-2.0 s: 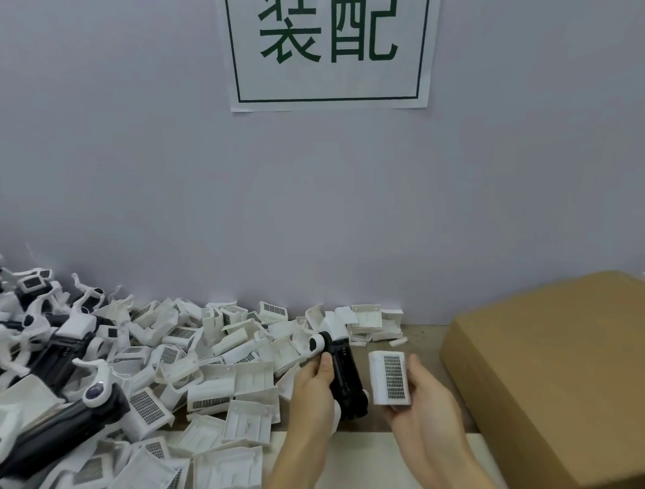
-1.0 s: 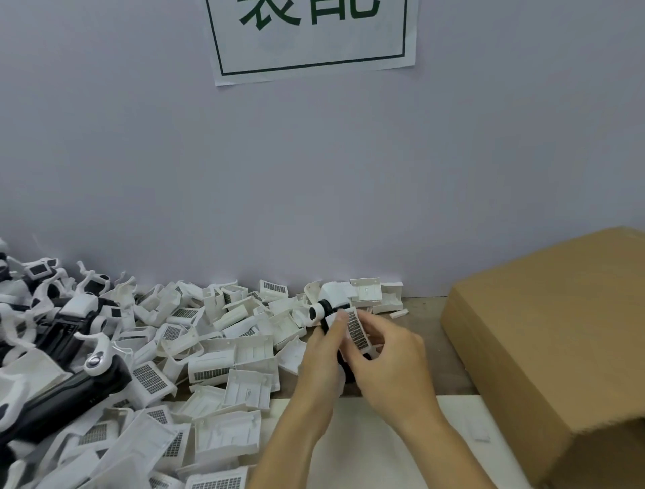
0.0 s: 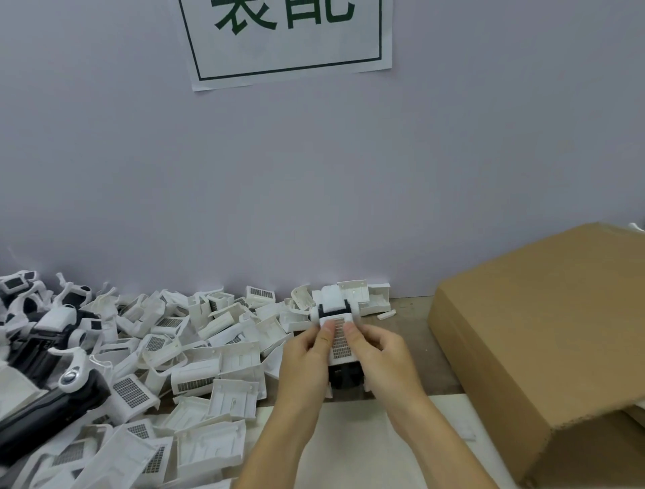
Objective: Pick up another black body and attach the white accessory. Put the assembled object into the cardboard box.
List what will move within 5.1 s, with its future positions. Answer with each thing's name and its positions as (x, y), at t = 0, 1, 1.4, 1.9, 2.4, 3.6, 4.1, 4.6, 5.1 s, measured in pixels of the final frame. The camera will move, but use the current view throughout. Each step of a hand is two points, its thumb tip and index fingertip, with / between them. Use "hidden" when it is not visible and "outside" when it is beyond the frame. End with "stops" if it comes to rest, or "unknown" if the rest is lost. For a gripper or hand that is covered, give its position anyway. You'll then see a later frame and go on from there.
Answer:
black toy body with white legs: (341, 343) (345, 327) (360, 329) (324, 339) (347, 342) hidden hidden hidden hidden
white cover with grid panel: (340, 339) (348, 319) (385, 334) (332, 339) (350, 325) hidden hidden hidden hidden
black toy body with white legs: (38, 350) (38, 350) (38, 350) (38, 350) (38, 350) (38, 350) (38, 350) (39, 348) (265, 259)
left hand: (330, 320)/(351, 329) (322, 312)/(343, 314) (323, 309)/(326, 309) (301, 297)/(318, 307) (333, 323)/(313, 288) (325, 344)/(334, 344) (108, 300)/(112, 275) (78, 323)/(81, 312) (241, 230)/(232, 259)
right hand: (342, 322)/(330, 328) (331, 332)/(336, 317) (377, 317)/(349, 332) (360, 368)/(327, 322) (349, 330)/(345, 341) (363, 376)/(343, 370) (360, 375)/(338, 370) (356, 374)/(335, 369) (360, 325)/(343, 320)

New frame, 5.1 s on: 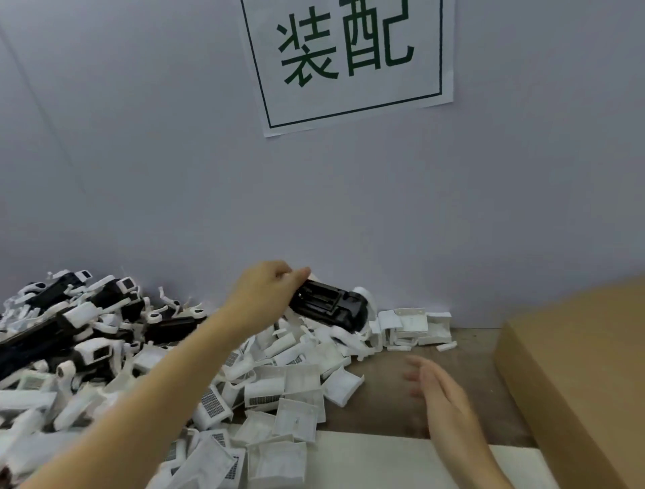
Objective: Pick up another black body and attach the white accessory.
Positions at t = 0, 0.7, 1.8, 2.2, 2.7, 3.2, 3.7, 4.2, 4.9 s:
black toy body with white legs: (329, 305) (388, 398) (402, 396) (421, 392) (333, 383) (370, 376) (367, 378) (361, 381) (245, 357)
left hand: (305, 268)/(297, 294) (359, 340)/(351, 347) (405, 412)/(423, 380) (420, 403)/(428, 382) (346, 335)/(359, 346) (354, 346)/(397, 363) (350, 350)/(382, 365) (345, 350)/(384, 368) (262, 306)/(269, 313)
right hand: (420, 365)/(401, 357) (376, 408)/(381, 386) (387, 375)/(413, 343) (420, 349)/(443, 352) (405, 392)/(392, 380) (372, 392)/(366, 367) (378, 400)/(363, 376) (368, 403)/(358, 379) (330, 434)/(311, 408)

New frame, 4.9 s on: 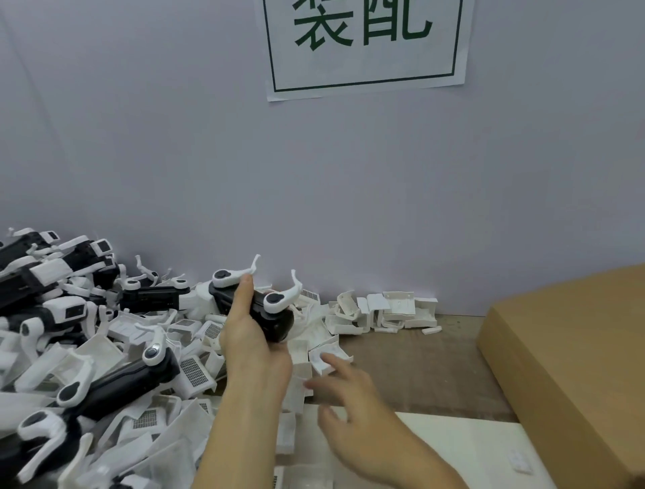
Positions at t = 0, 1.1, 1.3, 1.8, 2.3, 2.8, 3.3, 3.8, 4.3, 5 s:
black toy body with white legs: (252, 305) (307, 329) (328, 339) (344, 368) (366, 379) (362, 374) (371, 373) (382, 372) (381, 375) (387, 378)
white cover with grid panel: (285, 432) (376, 369) (400, 364) (418, 384) (394, 378) (397, 377) (398, 384) (391, 374) (380, 369) (387, 372)
left hand: (257, 270)/(264, 278) (324, 304)/(303, 313) (347, 316)/(321, 326) (367, 339)/(335, 350) (388, 365)/(350, 353) (354, 373)/(352, 346) (364, 364)/(354, 337) (383, 358)/(371, 341) (363, 349)/(370, 349) (385, 354)/(396, 354)
right hand: (318, 403)/(300, 379) (387, 369)/(382, 364) (399, 383)/(395, 355) (411, 379)/(411, 366) (399, 400)/(384, 357) (377, 403)/(409, 338) (397, 378)/(413, 339) (375, 370)/(399, 328) (386, 369)/(397, 334) (396, 365)/(380, 357)

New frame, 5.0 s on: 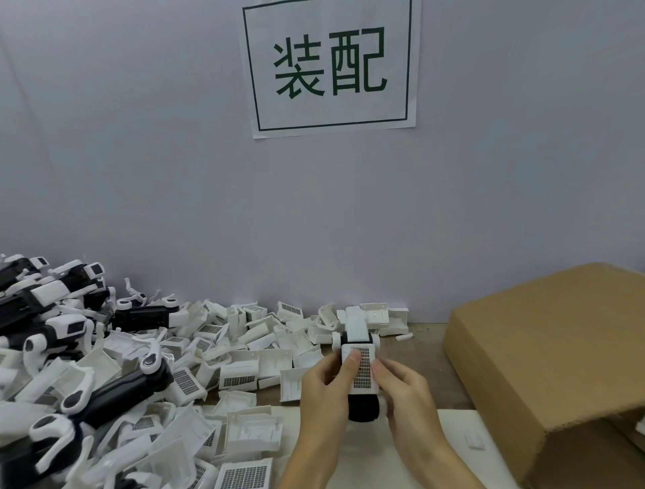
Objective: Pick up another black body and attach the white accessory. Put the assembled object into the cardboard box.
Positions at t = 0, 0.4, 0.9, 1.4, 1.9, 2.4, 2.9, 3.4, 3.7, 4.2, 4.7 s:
black toy body with white legs: (361, 375) (366, 378) (367, 375) (356, 369) (391, 367) (379, 363) (350, 391) (559, 238) hidden hidden hidden
white cover with grid panel: (360, 368) (365, 376) (367, 370) (355, 363) (402, 357) (383, 354) (361, 384) hidden hidden hidden hidden
left hand: (359, 353)/(368, 353) (361, 357)/(369, 355) (368, 357)/(376, 359) (357, 363)/(354, 355) (361, 353)/(375, 369) (324, 338)/(339, 337) (333, 342)/(335, 349) (306, 356)/(323, 345) (328, 365)/(344, 356) (280, 332)/(285, 319) (151, 318)/(151, 301)
right hand: (369, 363)/(355, 358) (369, 361)/(351, 363) (370, 356)/(353, 362) (361, 361)/(361, 345) (399, 363)/(395, 388) (386, 356)/(375, 347) (339, 387)/(335, 386) (568, 232)/(541, 220) (450, 329)/(428, 320) (382, 404)/(363, 400) (372, 384)/(353, 375)

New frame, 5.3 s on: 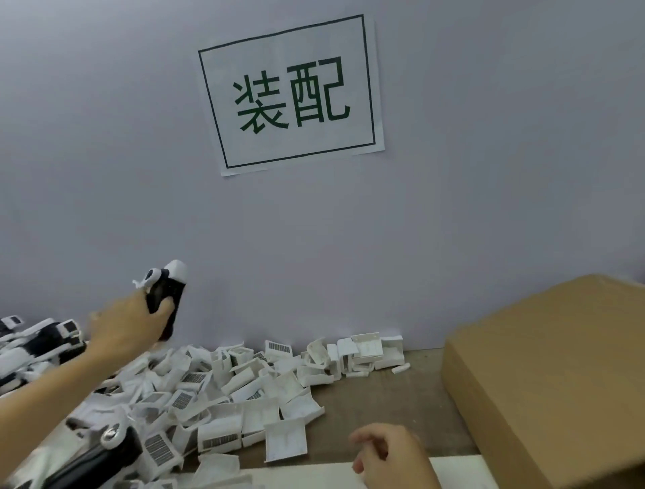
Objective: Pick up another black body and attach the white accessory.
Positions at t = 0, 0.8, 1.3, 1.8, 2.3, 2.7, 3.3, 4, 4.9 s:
black toy body with white legs: (161, 302) (315, 413) (325, 426) (365, 438) (296, 412) (278, 429) (320, 424) stops
left hand: (167, 297)/(151, 310) (315, 393)/(331, 390) (339, 406)/(343, 394) (363, 455)/(391, 414) (296, 401)/(301, 400) (306, 388)/(313, 405) (317, 403)/(331, 390) (315, 401)/(328, 385) (316, 395)/(325, 383)
right hand: (364, 446)/(343, 445) (312, 443)/(320, 420) (321, 455)/(323, 421) (361, 403)/(379, 390) (362, 397)/(377, 370) (368, 413)/(352, 405) (337, 442)/(327, 417) (340, 441)/(327, 412) (337, 436)/(324, 416)

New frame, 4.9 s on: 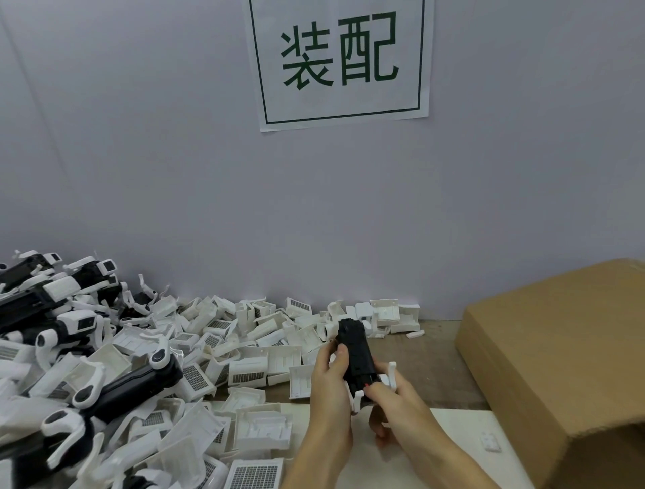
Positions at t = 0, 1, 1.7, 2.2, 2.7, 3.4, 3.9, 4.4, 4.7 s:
black toy body with white legs: (357, 358) (336, 363) (352, 360) (297, 337) (306, 328) (348, 355) (339, 351) (343, 359) (356, 355)
white cover with grid panel: (324, 360) (324, 360) (324, 360) (324, 360) (341, 363) (419, 354) (355, 366) (374, 351) (371, 350)
white plastic cover shell: (300, 382) (300, 382) (300, 382) (300, 382) (329, 388) (374, 398) hidden hidden hidden
left hand: (344, 344)/(352, 335) (355, 348)/(341, 352) (336, 330)/(374, 349) (284, 306)/(295, 313) (292, 305)/(304, 305) (349, 336)/(355, 336) (339, 330)/(350, 334) (336, 332)/(350, 333) (360, 330)/(378, 332)
right hand: (361, 381)/(350, 362) (385, 363)/(384, 342) (370, 364)/(356, 349) (330, 376)/(325, 350) (351, 347)/(353, 356) (429, 355)/(434, 355) (340, 377)/(356, 363) (361, 365)/(372, 326) (352, 360)/(370, 329)

